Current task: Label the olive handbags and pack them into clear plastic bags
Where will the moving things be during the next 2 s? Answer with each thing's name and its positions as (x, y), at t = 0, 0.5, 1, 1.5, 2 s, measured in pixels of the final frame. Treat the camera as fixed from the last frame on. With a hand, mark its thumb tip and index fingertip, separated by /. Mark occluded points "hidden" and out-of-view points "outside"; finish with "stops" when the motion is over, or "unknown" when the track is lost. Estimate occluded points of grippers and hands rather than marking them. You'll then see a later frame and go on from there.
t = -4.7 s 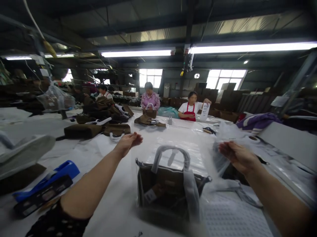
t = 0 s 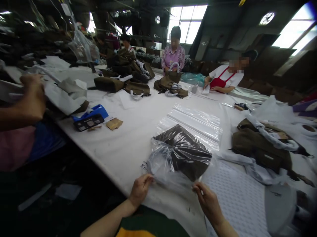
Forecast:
olive handbag in clear plastic bag: (179, 155) (170, 164) (172, 161) (171, 157) (170, 154)
left hand: (152, 180)/(156, 182) (139, 173)/(141, 179) (162, 176)/(163, 162) unknown
right hand: (195, 186)/(194, 187) (184, 185)/(184, 189) (185, 185)/(188, 180) outside outside

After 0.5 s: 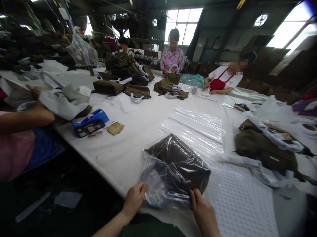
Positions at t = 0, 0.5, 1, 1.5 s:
olive handbag in clear plastic bag: (176, 170) (178, 166) (176, 162) (175, 158)
left hand: (145, 181)/(147, 187) (168, 182)/(169, 168) unknown
right hand: (192, 192)/(192, 196) (193, 192)/(196, 186) outside outside

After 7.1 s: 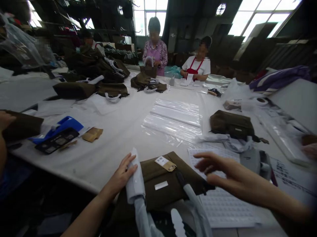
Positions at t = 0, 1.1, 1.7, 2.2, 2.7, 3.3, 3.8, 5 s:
olive handbag with tag: (161, 186) (162, 180) (162, 170) (169, 152) (168, 157) (168, 173) (164, 162) hidden
left hand: (137, 164)/(136, 157) (144, 175)/(137, 155) (154, 167)/(154, 153) unknown
right hand: (208, 184)/(200, 164) (182, 178)/(192, 163) (180, 163)/(177, 157) (164, 160)/(166, 149) (166, 163)/(167, 150) (189, 170)/(192, 158) (195, 153)/(198, 144) (178, 131)/(178, 132)

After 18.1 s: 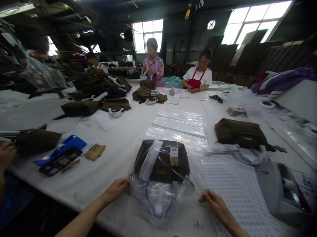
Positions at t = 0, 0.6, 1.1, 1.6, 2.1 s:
clear plastic bag: (161, 181) (155, 184) (157, 172) stops
white sheet of label stickers: (238, 197) (238, 197) (238, 197) (250, 200) (259, 198)
left hand: (132, 181)/(132, 188) (161, 188)/(163, 188) (223, 171)/(211, 162) (237, 165)/(237, 161) (257, 172)/(252, 172)
right hand: (203, 193)/(203, 201) outside/(261, 230) outside/(246, 232) (265, 234)/(264, 224) (259, 171)/(260, 168)

